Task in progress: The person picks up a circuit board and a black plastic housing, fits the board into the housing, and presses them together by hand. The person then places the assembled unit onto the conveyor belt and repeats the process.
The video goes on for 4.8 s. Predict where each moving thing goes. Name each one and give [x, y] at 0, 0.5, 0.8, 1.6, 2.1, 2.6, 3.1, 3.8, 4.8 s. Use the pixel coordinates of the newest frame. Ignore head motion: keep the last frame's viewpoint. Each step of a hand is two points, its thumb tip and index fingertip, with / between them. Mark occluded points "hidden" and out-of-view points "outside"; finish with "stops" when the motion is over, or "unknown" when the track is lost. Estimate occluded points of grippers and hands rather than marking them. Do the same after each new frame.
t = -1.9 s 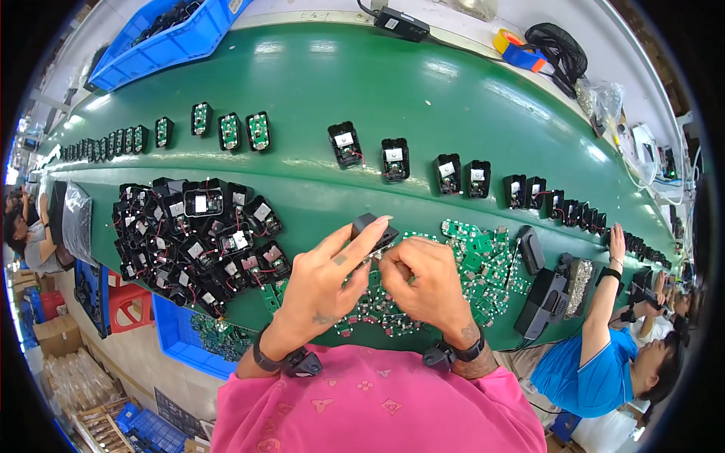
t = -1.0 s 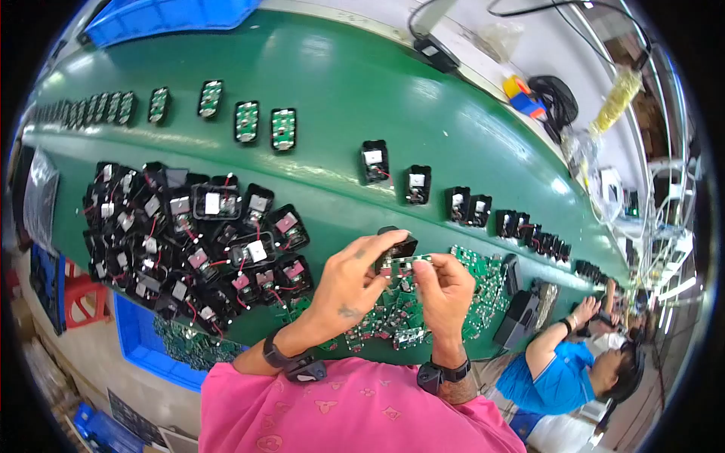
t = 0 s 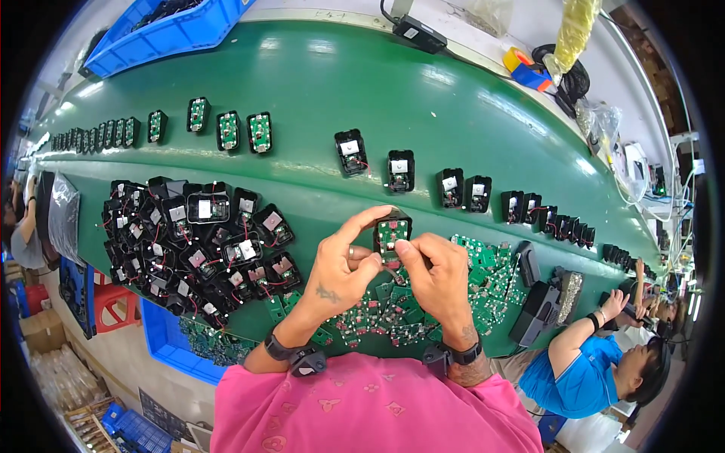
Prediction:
black plastic housing: [392, 234] [407, 238] [405, 233] [419, 243] [307, 134] stops
green circuit board: [392, 239] [408, 239] [406, 233] [419, 246] [306, 133] stops
black plastic housing: [351, 152] [351, 152] [351, 152] [351, 152] [351, 152] [350, 146] [414, 231] [392, 236] [430, 255]
green circuit board: hidden hidden hidden hidden hidden [369, 271] [418, 260] [404, 259] [415, 262]
left hand: [378, 250]/[387, 209] [393, 234]/[394, 214] [383, 225]/[382, 205] [383, 228]/[382, 206] [297, 121]/[298, 109] [346, 176]/[347, 125] [388, 241]/[397, 200] [395, 263]/[402, 253] [416, 276]/[415, 225]
right hand: [399, 246]/[409, 258] [409, 232]/[406, 207] [398, 223]/[393, 201] [397, 224]/[394, 200] [361, 300]/[359, 279] [374, 269]/[372, 259] [422, 263]/[437, 215] [417, 268]/[414, 250] [417, 268]/[423, 251]

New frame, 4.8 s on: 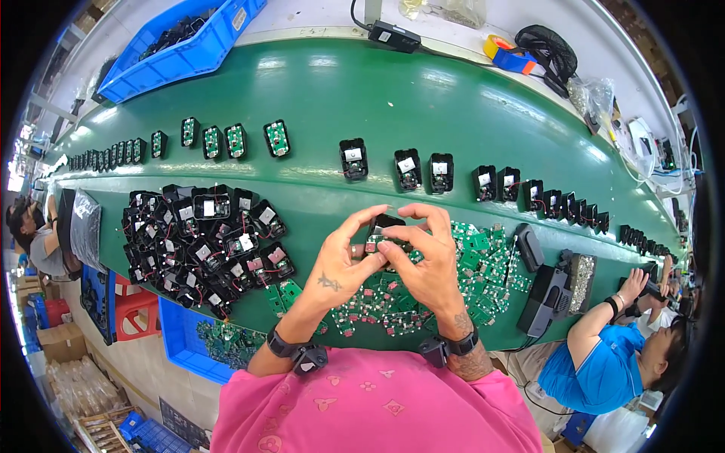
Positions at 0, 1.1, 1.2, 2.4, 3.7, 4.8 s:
black plastic housing: [385, 230] [388, 237] [388, 235] [386, 227] [404, 231] [427, 242]
green circuit board: [382, 242] [386, 250] [386, 251] [392, 241] [410, 245] [442, 249]
left hand: [384, 257]/[382, 208] [401, 270]/[392, 211] [401, 270]/[394, 211] [381, 252]/[383, 205] [389, 259]/[412, 217] [407, 269]/[423, 218]
right hand: [386, 249]/[387, 231] [400, 235]/[401, 233] [401, 235]/[403, 233] [415, 245]/[417, 242] [409, 261]/[413, 259] [431, 245]/[430, 251]

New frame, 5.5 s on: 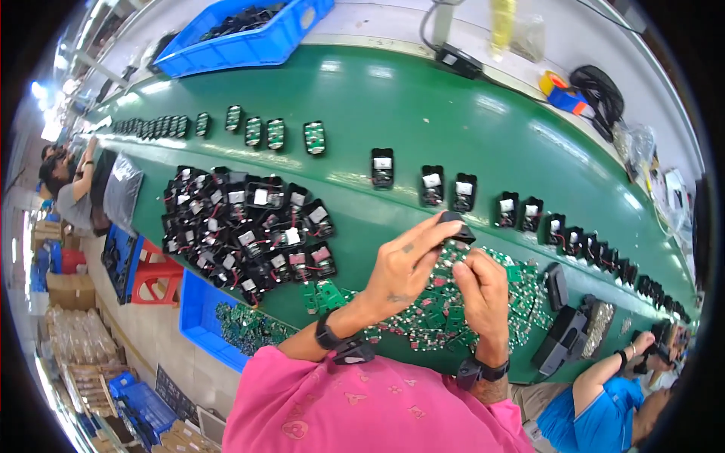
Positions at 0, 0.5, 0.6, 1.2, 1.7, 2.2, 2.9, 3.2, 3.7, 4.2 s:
black plastic housing: [455, 230] [437, 245] [439, 246] [424, 233] [352, 151] stops
green circuit board: [451, 256] [436, 248] [439, 248] [423, 236] [352, 149] stops
black plastic housing: [382, 168] [382, 168] [382, 168] [382, 168] [382, 168] [380, 168] [447, 276] [458, 279] [454, 270] [467, 255]
green circuit board: hidden hidden hidden hidden hidden [405, 261] [465, 261] [467, 266] [455, 269] [446, 263]
left hand: [425, 248]/[449, 222] [426, 244]/[424, 223] [428, 243]/[424, 223] [410, 226]/[408, 208] [346, 141]/[345, 130] [365, 190]/[380, 145] [441, 290]/[419, 267] [448, 294]/[419, 272] [441, 293]/[427, 261] [445, 275]/[447, 227]
right hand: [454, 266]/[459, 275] [443, 257]/[449, 250] [444, 252]/[451, 230] [423, 226]/[422, 205] [365, 301]/[365, 288] [410, 258]/[405, 245] [470, 249]/[455, 241] [470, 254]/[453, 249] [461, 258]/[451, 250] [464, 259]/[472, 243]

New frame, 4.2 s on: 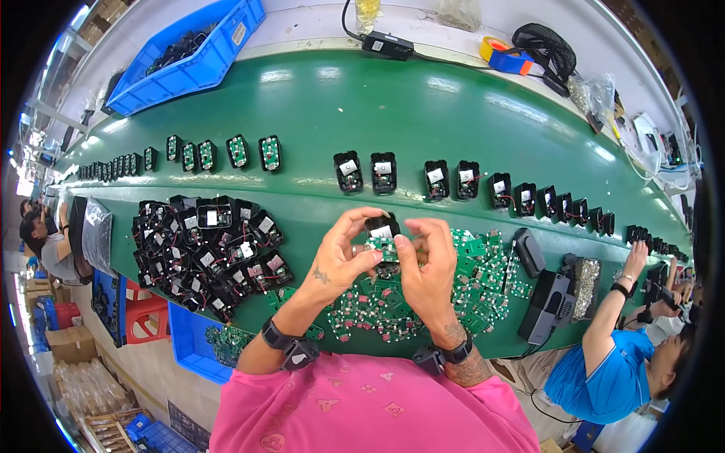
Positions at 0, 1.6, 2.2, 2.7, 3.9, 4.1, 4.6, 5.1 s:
black plastic housing: [382, 236] [392, 224] [401, 234] [399, 235] [403, 236] [402, 235] [405, 230] [428, 235]
green circuit board: [383, 248] [399, 243] [401, 252] [398, 255] [405, 250] [403, 250] [413, 251] [426, 261]
left hand: [382, 261]/[379, 211] [389, 254]/[377, 198] [387, 260]/[393, 205] [385, 264]/[386, 207] [393, 261]/[394, 209] [393, 256]/[392, 208] [398, 262]/[406, 214] [407, 256]/[429, 220]
right hand: [402, 240]/[408, 223] [414, 252]/[421, 246] [411, 262]/[414, 257] [413, 265]/[413, 261] [413, 261]/[417, 258] [411, 256]/[414, 254] [423, 256]/[430, 250] [436, 261]/[442, 267]

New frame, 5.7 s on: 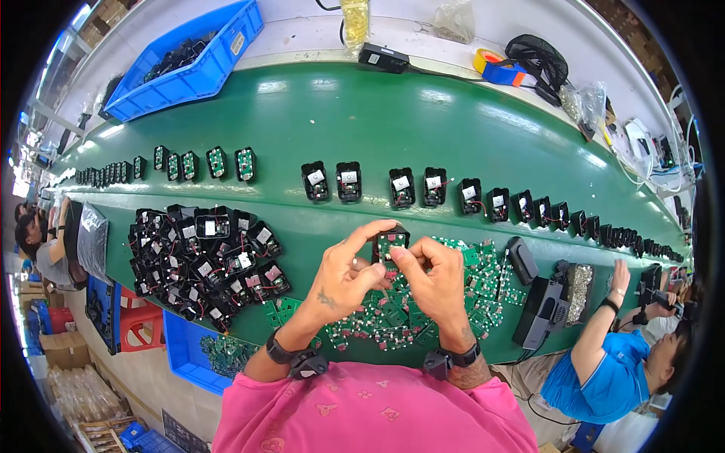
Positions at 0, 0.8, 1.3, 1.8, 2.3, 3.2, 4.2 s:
black plastic housing: [391, 248] [343, 208] [317, 191] [280, 164] stops
green circuit board: [391, 251] [342, 208] [312, 191] [280, 163] stops
black plastic housing: [315, 181] [315, 181] [315, 181] [315, 181] [322, 201] [378, 244] [408, 237]
left hand: [379, 258]/[389, 222] [332, 204]/[339, 187] [302, 181]/[311, 171] [276, 158]/[273, 138] [319, 196]/[318, 177] [372, 263]/[388, 243] [395, 268]/[380, 222]
right hand: [396, 252]/[406, 262] [356, 208]/[354, 186] [384, 253]/[383, 238] [349, 314]/[345, 293] [358, 308]/[357, 292] [400, 264]/[399, 252] [406, 264]/[406, 257]

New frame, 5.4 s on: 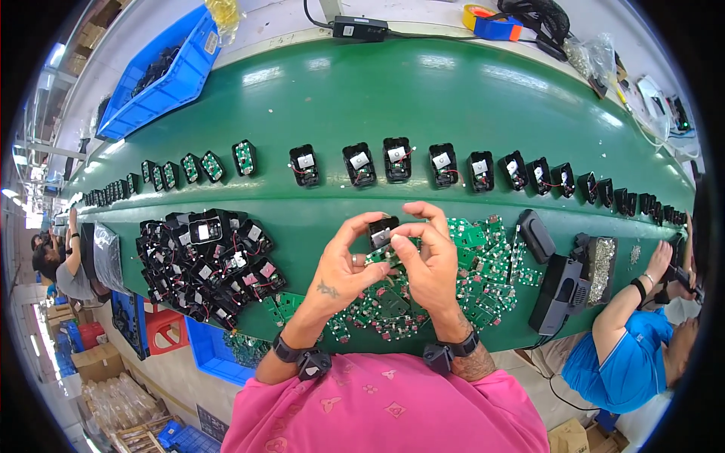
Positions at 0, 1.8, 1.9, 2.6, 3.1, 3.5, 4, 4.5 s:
green circuit board: [383, 255] [379, 243] [379, 243] [372, 249] [374, 242] [382, 248] [387, 247] [411, 243]
left hand: [386, 264]/[378, 215] [373, 253]/[368, 204] [372, 255]/[368, 204] [363, 263]/[370, 209] [366, 254]/[363, 206] [372, 262]/[373, 211] [378, 263]/[369, 203] [376, 271]/[374, 210]
right hand: [391, 244]/[391, 236] [395, 254]/[397, 248] [395, 254]/[397, 248] [388, 260]/[390, 253] [383, 251]/[386, 246] [397, 239]/[406, 238] [401, 237]/[406, 239] [420, 223]/[420, 249]

